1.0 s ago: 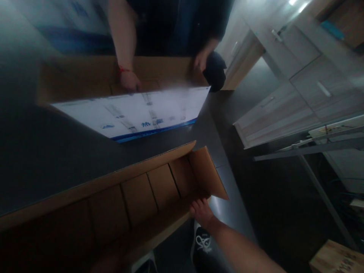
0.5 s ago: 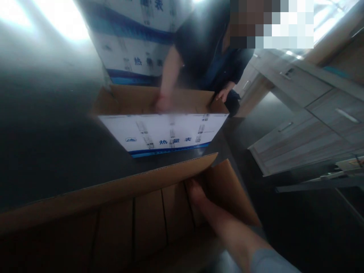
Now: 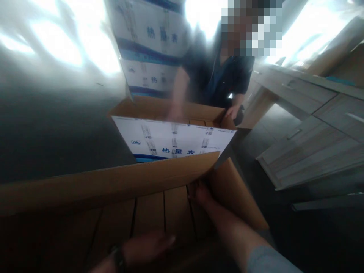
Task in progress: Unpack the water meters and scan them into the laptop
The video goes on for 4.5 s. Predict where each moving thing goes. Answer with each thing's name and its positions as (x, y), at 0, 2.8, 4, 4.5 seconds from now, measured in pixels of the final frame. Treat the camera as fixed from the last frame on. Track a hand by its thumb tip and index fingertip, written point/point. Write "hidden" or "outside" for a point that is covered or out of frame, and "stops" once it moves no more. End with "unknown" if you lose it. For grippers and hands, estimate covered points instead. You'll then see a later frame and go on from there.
left hand: (168, 232)/(162, 239) (189, 215)/(194, 201) (183, 216)/(186, 214) (182, 217)/(184, 215)

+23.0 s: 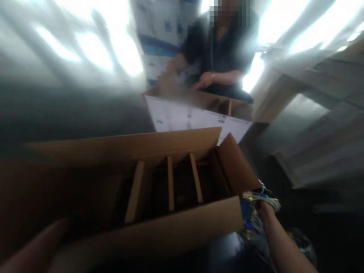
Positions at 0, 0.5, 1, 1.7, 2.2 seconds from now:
long brown cardboard box with dividers: (154, 193) (154, 193) (154, 193) (155, 174) (160, 176)

